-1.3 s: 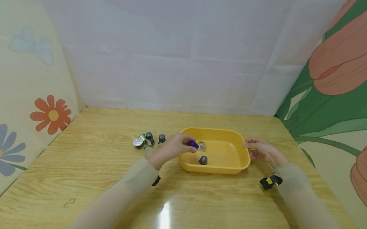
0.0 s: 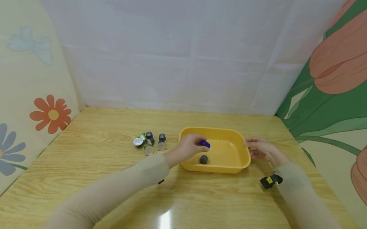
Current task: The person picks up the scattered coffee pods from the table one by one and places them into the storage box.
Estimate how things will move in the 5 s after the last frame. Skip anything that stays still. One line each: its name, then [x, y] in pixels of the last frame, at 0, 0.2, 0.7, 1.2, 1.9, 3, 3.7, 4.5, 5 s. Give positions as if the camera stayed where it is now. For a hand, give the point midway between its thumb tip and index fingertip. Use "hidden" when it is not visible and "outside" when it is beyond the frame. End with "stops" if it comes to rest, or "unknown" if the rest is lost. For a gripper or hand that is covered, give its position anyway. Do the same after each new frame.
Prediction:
purple coffee pod: [205, 144] [207, 144] [208, 144] [214, 147] [218, 148] [223, 150] [224, 152] [228, 162] [228, 162]
left hand: [202, 144] [203, 143] [204, 145] [210, 147] [214, 148] [220, 151] [220, 152] [217, 149] [212, 148]

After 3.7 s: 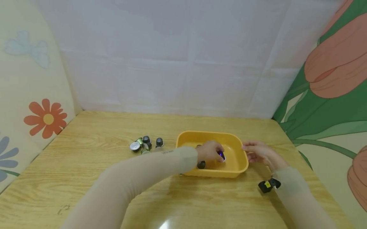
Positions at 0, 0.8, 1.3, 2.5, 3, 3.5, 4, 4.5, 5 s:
purple coffee pod: [221, 155] [225, 165] stops
left hand: [218, 156] [215, 153] [210, 152] [192, 153] [184, 155] [176, 157] [167, 156] [158, 156] [149, 159]

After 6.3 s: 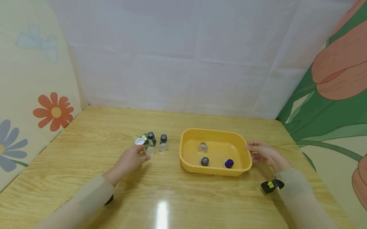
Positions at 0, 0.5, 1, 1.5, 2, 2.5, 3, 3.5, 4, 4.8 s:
green coffee pod: [150, 151] [150, 151] [151, 150] [150, 152] [150, 153] [156, 153] [158, 152] [164, 150] [175, 149] [192, 146]
left hand: [142, 152] [143, 149] [146, 148] [144, 150] [145, 150] [150, 152] [152, 150] [158, 148] [169, 146] [187, 143]

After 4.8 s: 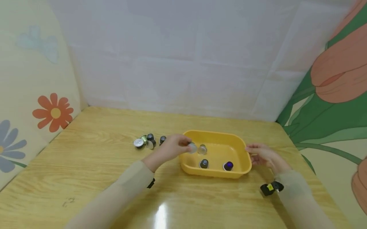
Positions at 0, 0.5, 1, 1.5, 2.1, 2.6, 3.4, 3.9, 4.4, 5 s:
left hand: [186, 144] [190, 147] [192, 150] [192, 154] [189, 147] [174, 146] [153, 148] [143, 147] [136, 145] [134, 144]

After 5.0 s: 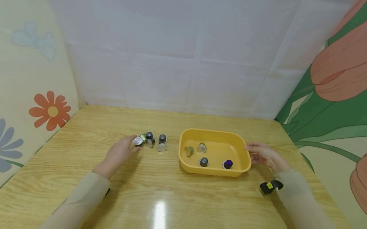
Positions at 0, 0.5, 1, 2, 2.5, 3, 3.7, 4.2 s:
black coffee pod with silver lid: [138, 142] [138, 142] [139, 141] [137, 141] [134, 142] [137, 142] [149, 143] [159, 143]
left hand: [133, 143] [132, 141] [133, 147] [131, 146] [130, 144] [133, 146] [144, 146] [155, 147]

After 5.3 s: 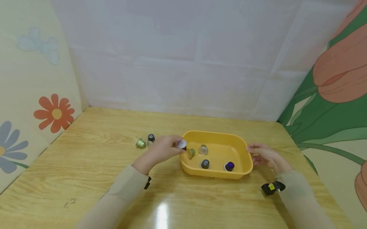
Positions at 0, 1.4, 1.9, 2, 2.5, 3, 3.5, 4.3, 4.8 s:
black coffee pod with silver lid: [182, 145] [194, 150] [198, 152] [199, 152] [202, 151] [204, 149] [210, 151] [214, 152] [217, 153]
left hand: [179, 149] [188, 156] [192, 157] [194, 158] [198, 155] [200, 153] [206, 152] [210, 152] [213, 154]

